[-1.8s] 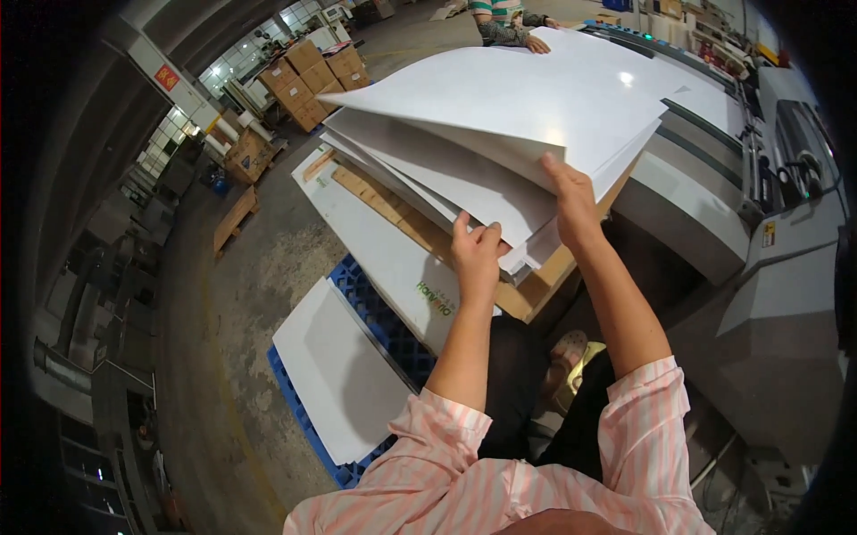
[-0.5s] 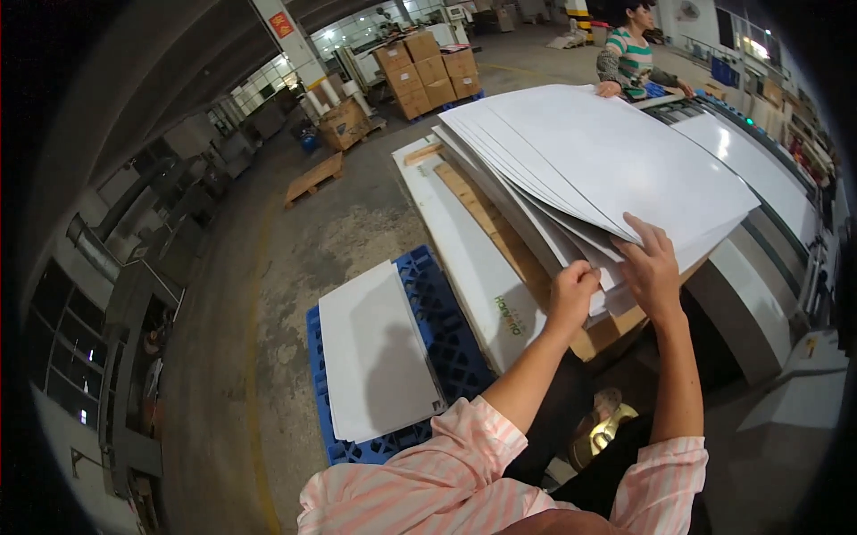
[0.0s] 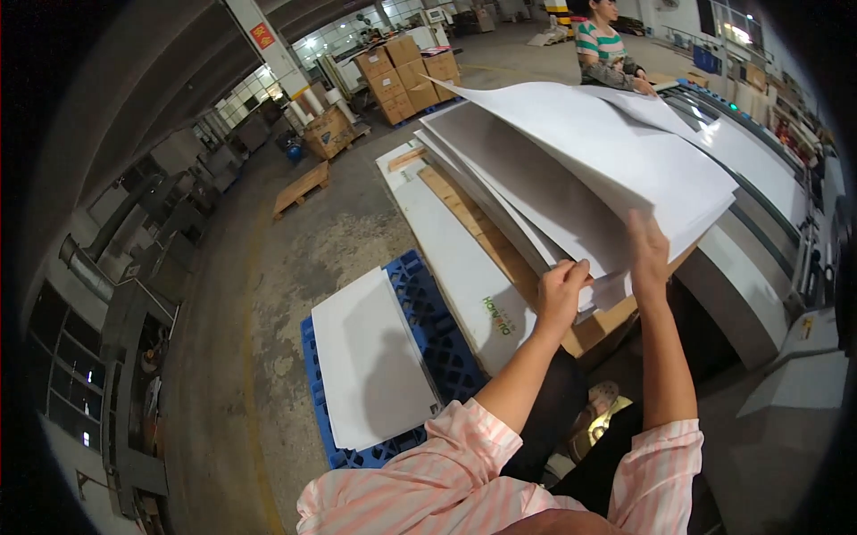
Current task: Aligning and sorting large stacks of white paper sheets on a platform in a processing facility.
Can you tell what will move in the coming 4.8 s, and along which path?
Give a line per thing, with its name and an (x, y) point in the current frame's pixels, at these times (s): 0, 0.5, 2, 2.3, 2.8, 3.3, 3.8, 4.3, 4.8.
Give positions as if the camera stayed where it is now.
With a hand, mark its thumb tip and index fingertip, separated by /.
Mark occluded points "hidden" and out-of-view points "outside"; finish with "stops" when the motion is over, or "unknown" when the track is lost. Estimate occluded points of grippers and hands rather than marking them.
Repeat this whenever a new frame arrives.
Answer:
bunch of large white paper sheets: (596, 140) (589, 165) (598, 172) (597, 169) (595, 167) (607, 146) (590, 167) (607, 145) (596, 165)
left hand: (584, 263)/(587, 279) (579, 266)/(586, 266) (557, 252)/(548, 238) (556, 251)/(548, 236) (551, 246)/(535, 238) (565, 263)/(570, 272) (563, 261)/(572, 263) (571, 270)/(572, 258) (549, 257)/(542, 238)
right hand: (629, 219)/(621, 216) (598, 270)/(599, 252) (614, 263)/(592, 247) (592, 271)/(586, 247) (599, 251)/(593, 229) (637, 208)/(622, 208) (592, 262)/(595, 246) (634, 212)/(617, 215) (596, 266)/(575, 242)

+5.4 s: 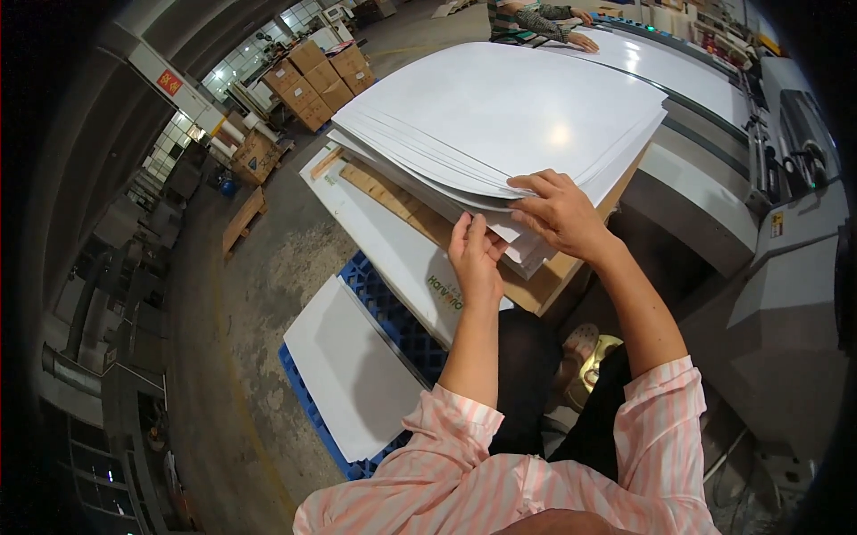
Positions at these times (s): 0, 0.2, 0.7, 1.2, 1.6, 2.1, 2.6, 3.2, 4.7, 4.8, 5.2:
bunch of large white paper sheets: (503, 115) (504, 116) (502, 116) (514, 91) (518, 115) (549, 110) (547, 117) (495, 125) (485, 125) stops
left hand: (478, 219)/(473, 209) (480, 218)/(479, 208) (489, 219)/(502, 225) (499, 228)/(504, 231) (475, 217)/(490, 214) (475, 228)/(465, 208) (467, 225)/(464, 210) (490, 226)/(480, 211) (475, 225)/(486, 221) (476, 225)/(486, 221) (489, 224)/(493, 219)
right hand: (520, 217)/(521, 209) (521, 211)/(524, 203) (525, 203)/(517, 191) (531, 164)/(527, 168) (509, 232)/(513, 205) (497, 191)/(497, 189) (496, 230)/(480, 209) (513, 222)/(508, 209) (513, 218)/(513, 207) (510, 221)/(515, 211) (504, 204)/(513, 205)

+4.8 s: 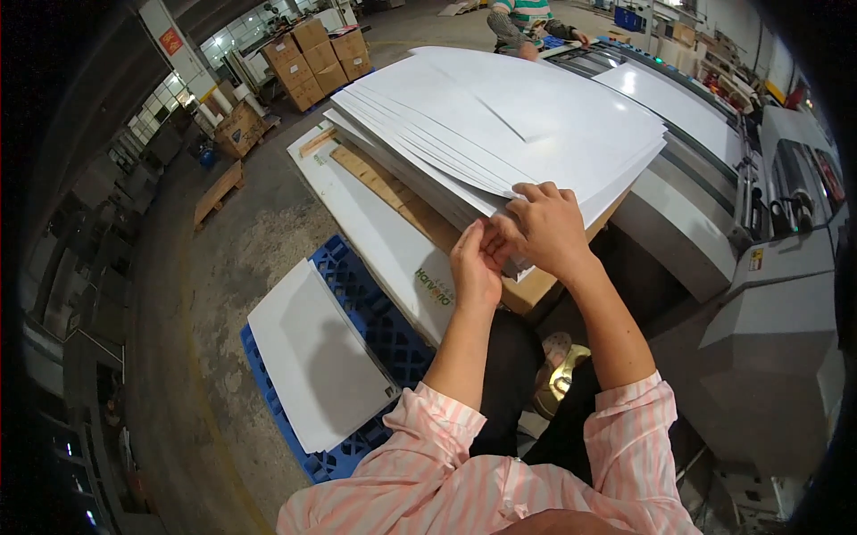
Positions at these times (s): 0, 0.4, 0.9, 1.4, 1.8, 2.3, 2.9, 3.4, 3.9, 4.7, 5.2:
bunch of large white paper sheets: (502, 126) (502, 123) (511, 123) (505, 119) (518, 100) (504, 121) (524, 96) (506, 124) (522, 119) (542, 124) (548, 131)
left hand: (476, 223)/(486, 220) (490, 223)/(494, 219) (495, 222)/(477, 214) (501, 227)/(511, 237) (502, 227)/(511, 236) (510, 237)/(513, 241) (507, 230)/(516, 223) (503, 230)/(517, 236) (499, 229)/(505, 231) (494, 204)/(499, 206) (502, 198)/(506, 195)
right hand: (514, 223)/(518, 214) (510, 206)/(517, 209) (514, 201)/(522, 209) (526, 205)/(522, 189) (538, 181)/(531, 177) (530, 215)/(524, 201) (562, 162)/(545, 170) (537, 207)/(535, 202) (534, 216)/(539, 209) (613, 317)/(604, 324) (597, 313)/(593, 320)

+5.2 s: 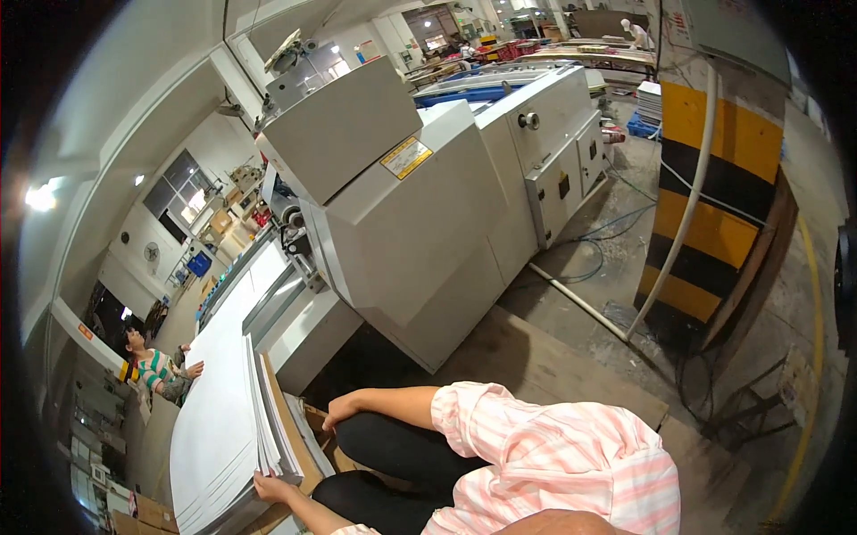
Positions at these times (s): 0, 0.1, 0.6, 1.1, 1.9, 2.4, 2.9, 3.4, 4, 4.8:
right hand: (323, 432)/(336, 433) (321, 429)/(333, 429) (322, 400)/(334, 407) (318, 418)/(332, 421) (345, 426)/(354, 434) (370, 421)/(367, 423) (368, 427)/(363, 427) (384, 409)/(388, 419) (449, 426)/(448, 423) (460, 434)/(457, 424)

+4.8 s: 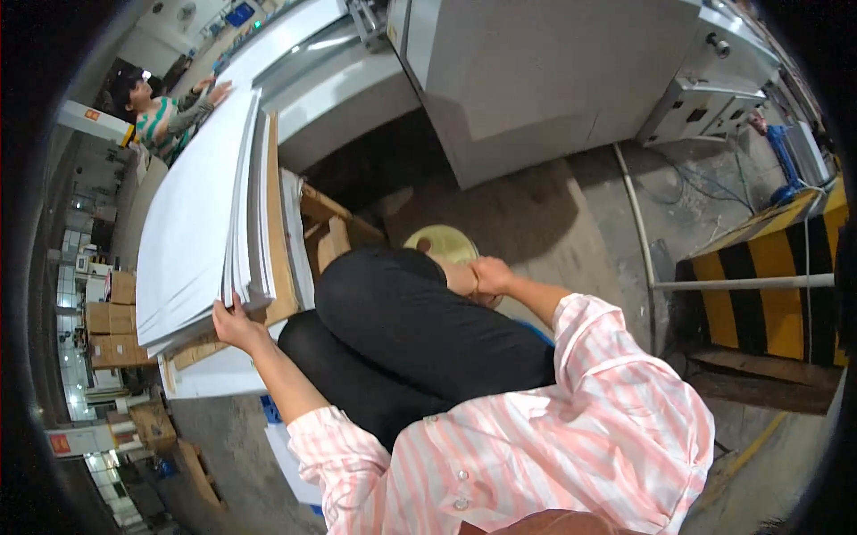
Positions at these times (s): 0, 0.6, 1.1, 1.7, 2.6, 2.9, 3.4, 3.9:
bunch of large white paper sheets: (194, 221) (197, 222) (194, 231) (179, 246) (173, 267) (177, 254) (173, 266) (172, 259)
left hand: (217, 301)/(223, 296) (206, 313)/(213, 306) (210, 314)/(214, 311) (221, 296)/(224, 293) (220, 293)/(225, 296) (227, 280)/(233, 285) (222, 314)/(213, 318) (215, 306)/(222, 300)
right hand: (471, 288)/(473, 274) (471, 301)/(471, 275) (474, 301)/(474, 279) (489, 278)/(489, 270) (523, 264)/(519, 265) (498, 262)/(498, 261) (504, 271)/(503, 261) (504, 263)/(503, 263)

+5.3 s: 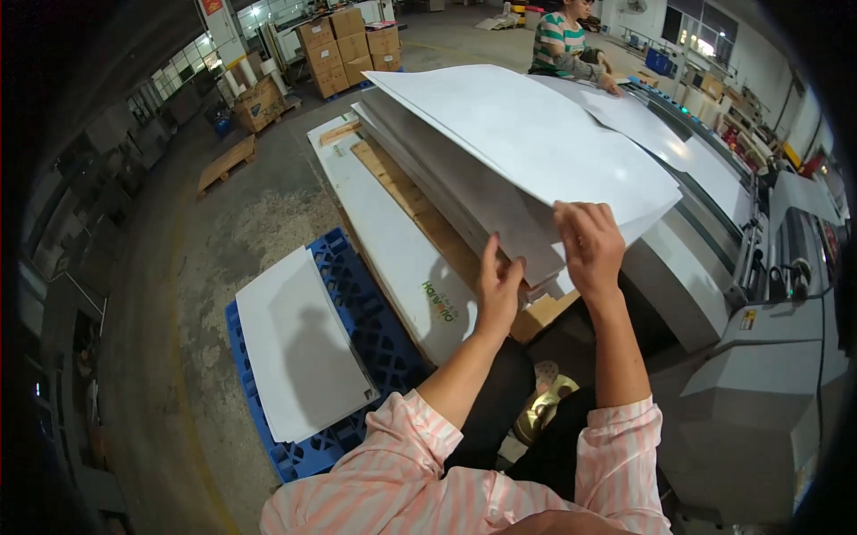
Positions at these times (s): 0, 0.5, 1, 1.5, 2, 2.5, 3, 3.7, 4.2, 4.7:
bunch of large white paper sheets: (536, 136) (531, 154) (537, 152) (555, 135) (535, 150) (546, 140) (540, 154) (546, 149) (540, 151) (564, 139)
left hand: (518, 261)/(498, 235) (490, 250)/(506, 243) (512, 256)/(497, 239) (519, 260)/(526, 269) (512, 256)/(521, 253) (517, 260)/(499, 237) (492, 254)/(495, 240) (519, 258)/(524, 267) (519, 264)/(526, 265) (521, 268)/(515, 245)
right hand: (565, 216)/(564, 206) (532, 265)/(548, 261) (548, 246)/(555, 247) (574, 217)/(576, 212) (548, 254)/(548, 247) (557, 232)/(558, 227) (526, 265)/(545, 265) (554, 239)/(555, 234) (544, 256)/(546, 251) (567, 224)/(567, 219)

